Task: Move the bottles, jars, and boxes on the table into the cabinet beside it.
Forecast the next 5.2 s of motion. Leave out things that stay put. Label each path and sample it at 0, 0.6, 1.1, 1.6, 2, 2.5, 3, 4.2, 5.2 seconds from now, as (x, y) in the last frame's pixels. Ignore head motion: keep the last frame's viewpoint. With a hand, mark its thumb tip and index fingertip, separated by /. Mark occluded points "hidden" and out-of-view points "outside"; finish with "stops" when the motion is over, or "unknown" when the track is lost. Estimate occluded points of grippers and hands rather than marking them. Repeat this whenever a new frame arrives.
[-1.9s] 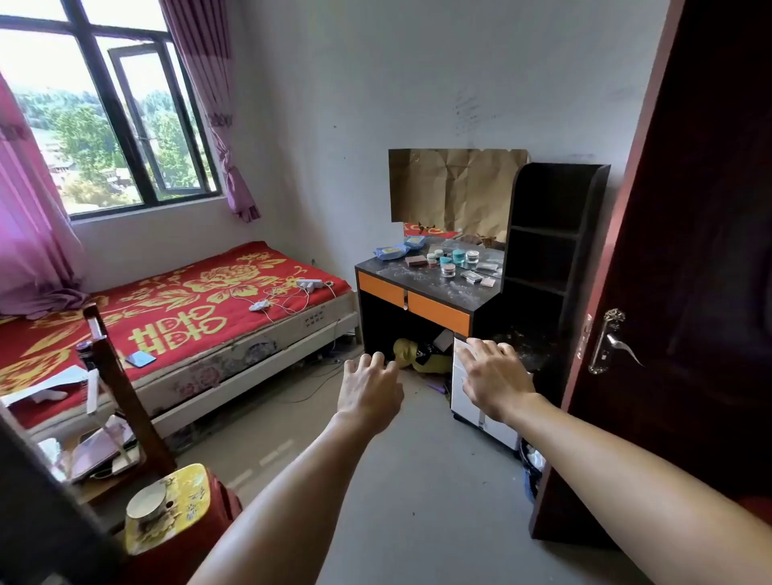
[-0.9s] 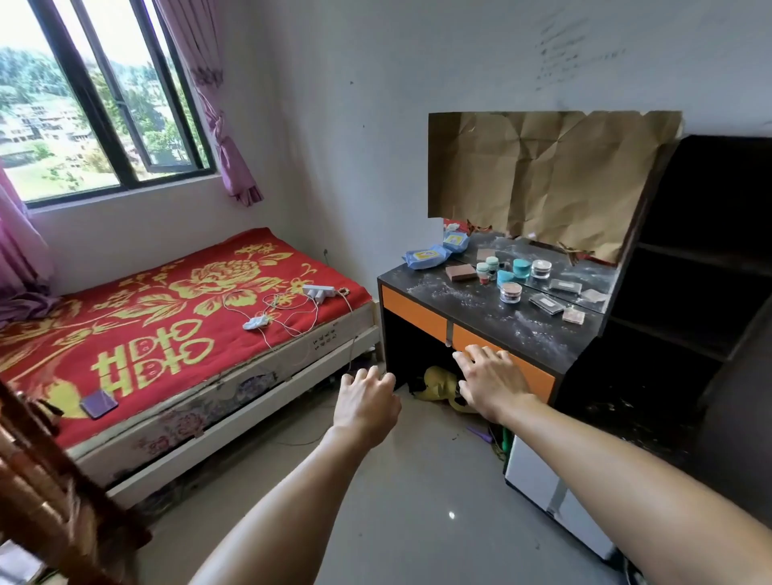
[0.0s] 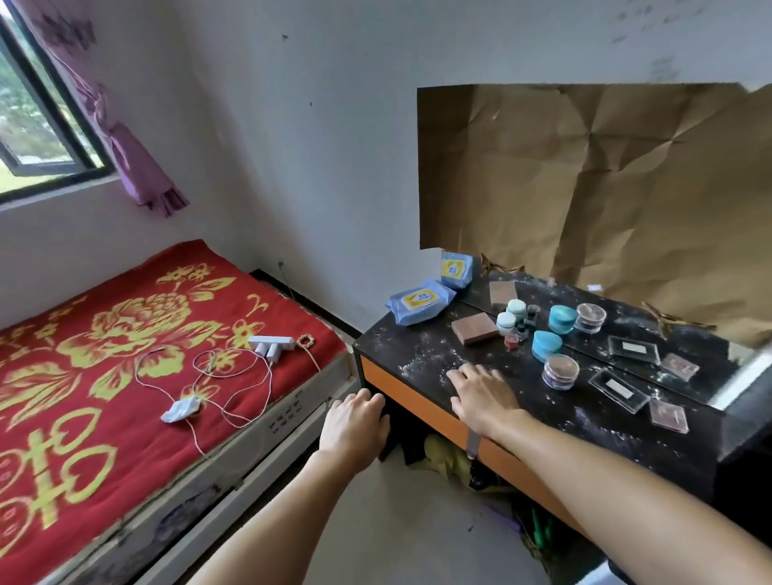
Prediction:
teal round jar: (546, 345) (546, 345) (546, 345) (540, 343) (541, 336) (566, 360) (757, 519) outside outside
white-lidded cream jar: (505, 323) (505, 323) (505, 323) (505, 323) (510, 320) (522, 330) (665, 426) outside outside
left hand: (388, 410)/(379, 412) (405, 320)/(402, 323) (461, 321)/(460, 323) (506, 324)/(521, 313) (503, 321)/(516, 313) (523, 329)/(533, 318) (670, 434)/(686, 419) outside outside
right hand: (453, 394)/(452, 374) (462, 338)/(468, 328) (512, 334)/(518, 325) (532, 354)/(541, 337) (533, 343)/(544, 327) (550, 366)/(570, 352) (721, 506)/outside outside outside

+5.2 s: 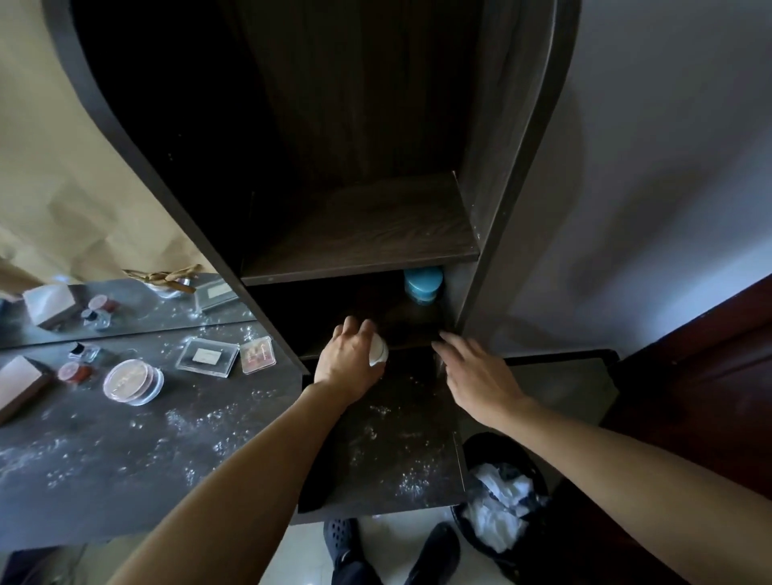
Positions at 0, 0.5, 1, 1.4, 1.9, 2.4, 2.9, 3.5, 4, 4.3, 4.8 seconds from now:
white-lidded cream jar: (376, 350) (427, 316) stops
clear round powder jar: (133, 382) (133, 382) (133, 382) (133, 382) (133, 382) (119, 386) (124, 388) (113, 422) (247, 497) (344, 470) (354, 327)
small glass bottle with dark top: (83, 353) (83, 353) (83, 353) (83, 353) (83, 353) (83, 353) (89, 353) (46, 362) (172, 423) (241, 458) (283, 389)
left hand: (383, 363)/(372, 325) (423, 335)/(424, 298) (278, 406)/(279, 395) (103, 475)/(109, 464) outside (18, 402)/(21, 391) (83, 364)/(95, 349) (47, 378)/(67, 362) (177, 425)/(197, 404) (248, 456)/(269, 433) (282, 391)/(300, 376)
right hand: (450, 372)/(436, 342) (508, 415)/(502, 398) (366, 394)/(358, 378) (217, 413)/(210, 401) (90, 433)/(91, 404) (108, 408)/(110, 363) (122, 412)/(116, 375) (88, 450)/(114, 398) (218, 528)/(253, 459) (320, 498)/(352, 434) (343, 348)/(360, 317)

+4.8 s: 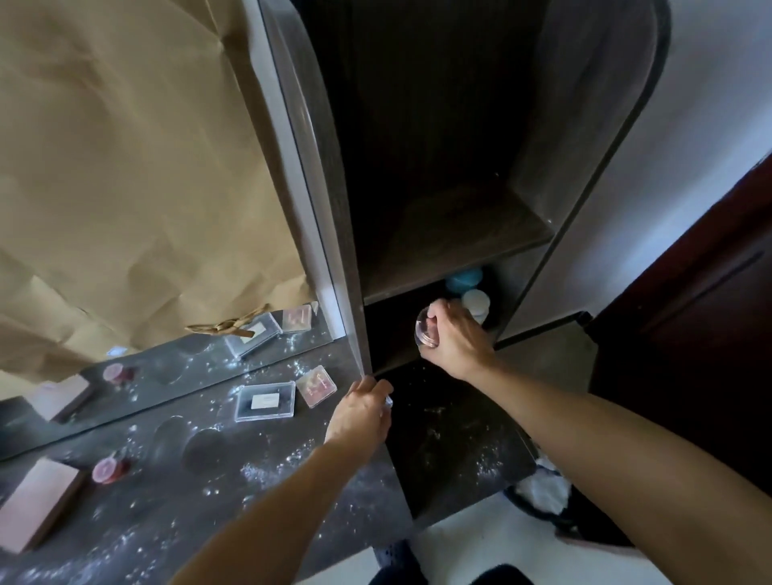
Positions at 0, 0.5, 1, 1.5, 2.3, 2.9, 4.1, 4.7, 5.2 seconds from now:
clear round powder jar: (427, 329) (413, 304) (420, 300) stops
small glass bottle with dark top: (387, 402) (382, 406) (434, 347) (438, 327) stops
small pink round pot: (107, 470) (107, 470) (107, 470) (107, 470) (107, 470) (107, 470) (160, 497) (367, 531) (536, 493)
pink rectangular box: (37, 504) (37, 504) (37, 504) (37, 504) (37, 504) (37, 504) (61, 502) (272, 469) (464, 310)
left hand: (380, 406)/(389, 388) (385, 417)/(385, 394) (437, 350)/(432, 330) (432, 348)/(432, 313) outside/(144, 567) outside (28, 564)/(15, 501) (233, 547)/(235, 470) (465, 386)/(444, 311)
right hand: (424, 351)/(433, 318) (413, 318)/(415, 288) (490, 336)/(480, 317) (514, 353)/(503, 342) (254, 492)/(244, 485) (100, 500)/(94, 480) (162, 522)/(152, 500) (354, 541)/(361, 515) (518, 498)/(526, 479)

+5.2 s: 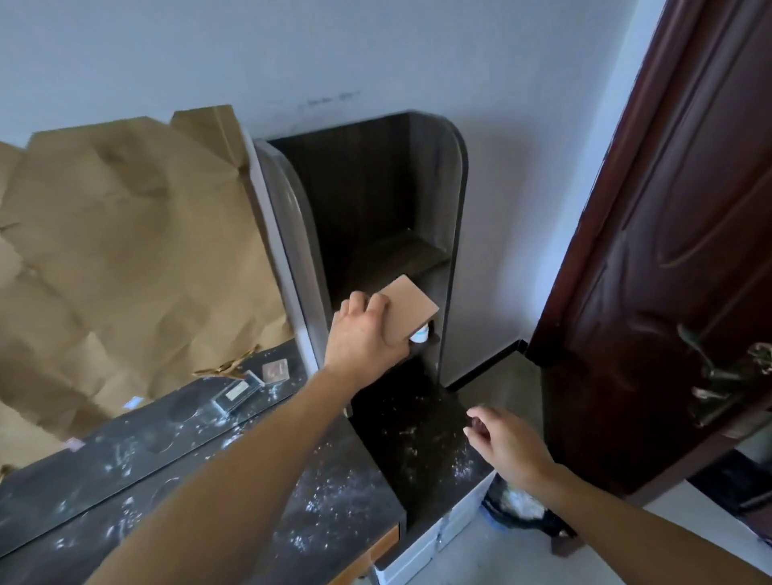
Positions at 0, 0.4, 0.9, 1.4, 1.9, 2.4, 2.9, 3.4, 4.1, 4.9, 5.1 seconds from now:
small pink round pot: (479, 426) (470, 348) (438, 263) (423, 258) stops
pink rectangular box: (402, 310) (397, 247) (397, 246) (388, 244) stops
clear rectangular case with label: (258, 442) (258, 442) (258, 442) (258, 442) (258, 442) (258, 442) (258, 442) (258, 442) (239, 474) (340, 371) (378, 292)
small square blush compact: (303, 421) (303, 421) (303, 421) (303, 421) (303, 421) (303, 421) (303, 421) (300, 425) (303, 432) (405, 398) (432, 364)
left hand: (407, 343)/(385, 301) (398, 263)/(383, 236) (393, 252)/(384, 242) (380, 265)/(379, 251) (314, 431)/(311, 425) outside (205, 541)/(202, 527) (258, 460)/(256, 421) (246, 491)/(226, 456) (352, 396)/(327, 348) (390, 313)/(364, 269)
right hand: (467, 433)/(471, 420) (454, 348)/(460, 334) (427, 271)/(431, 252) (421, 266)/(422, 251) (376, 390)/(372, 383) (293, 476)/(286, 471) (299, 442)/(289, 426) (301, 435)/(292, 416) (299, 437)/(310, 428) (403, 398)/(425, 395) (428, 365)/(452, 360)

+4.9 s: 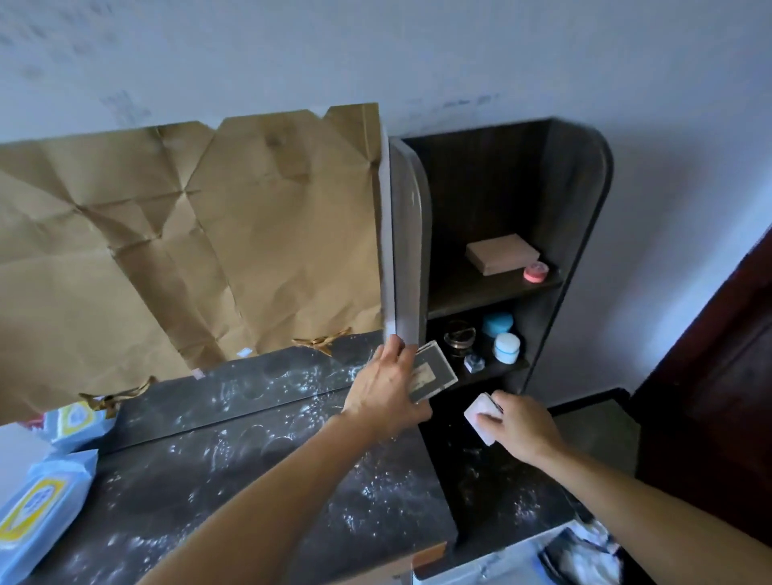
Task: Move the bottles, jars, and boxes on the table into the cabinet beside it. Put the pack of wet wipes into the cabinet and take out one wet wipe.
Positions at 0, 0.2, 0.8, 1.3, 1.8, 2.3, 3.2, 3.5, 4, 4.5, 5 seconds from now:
clear rectangular case with label: (425, 373) (479, 303) (451, 267) (448, 279) stops
small square blush compact: (484, 417) (519, 390) (547, 317) (486, 281) (481, 285) stops
blue pack of wet wipes: (36, 513) (36, 513) (36, 513) (36, 513) (36, 513) (36, 513) (36, 513) (36, 513) (28, 513) (46, 529) (83, 515)
left hand: (433, 400)/(416, 346) (487, 327)/(469, 277) (468, 270)/(452, 268) (455, 313)/(450, 276) (458, 310)/(449, 270) (433, 356)/(429, 345) outside outside outside outside (6, 530)/(11, 518)
right hand: (481, 417)/(507, 420) (514, 390)/(544, 391) (550, 319)/(567, 325) (486, 278)/(478, 262) (488, 298)/(476, 283) (486, 308)/(484, 297) (139, 556)/(137, 528) (75, 522)/(78, 499) (39, 488)/(48, 460) (36, 497)/(74, 480) (82, 483)/(109, 478)

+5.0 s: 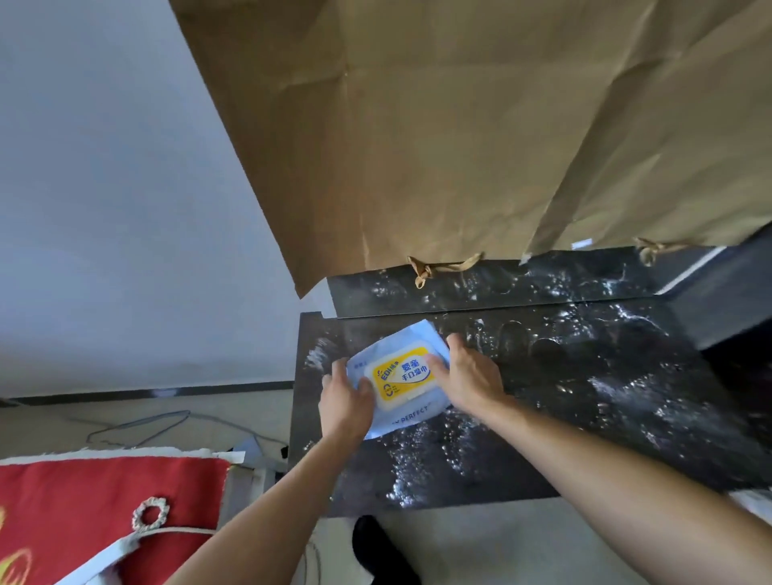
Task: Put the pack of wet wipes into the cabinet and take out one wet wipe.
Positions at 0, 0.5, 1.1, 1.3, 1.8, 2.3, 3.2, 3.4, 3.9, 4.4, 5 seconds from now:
blue pack of wet wipes: (402, 378) (642, 406) outside outside outside outside outside outside outside outside outside
left hand: (361, 379)/(350, 367) (621, 419)/(609, 370) outside outside outside outside outside outside outside stops
right hand: (429, 351)/(450, 352) (716, 409)/(728, 397) outside outside outside outside outside outside outside outside outside

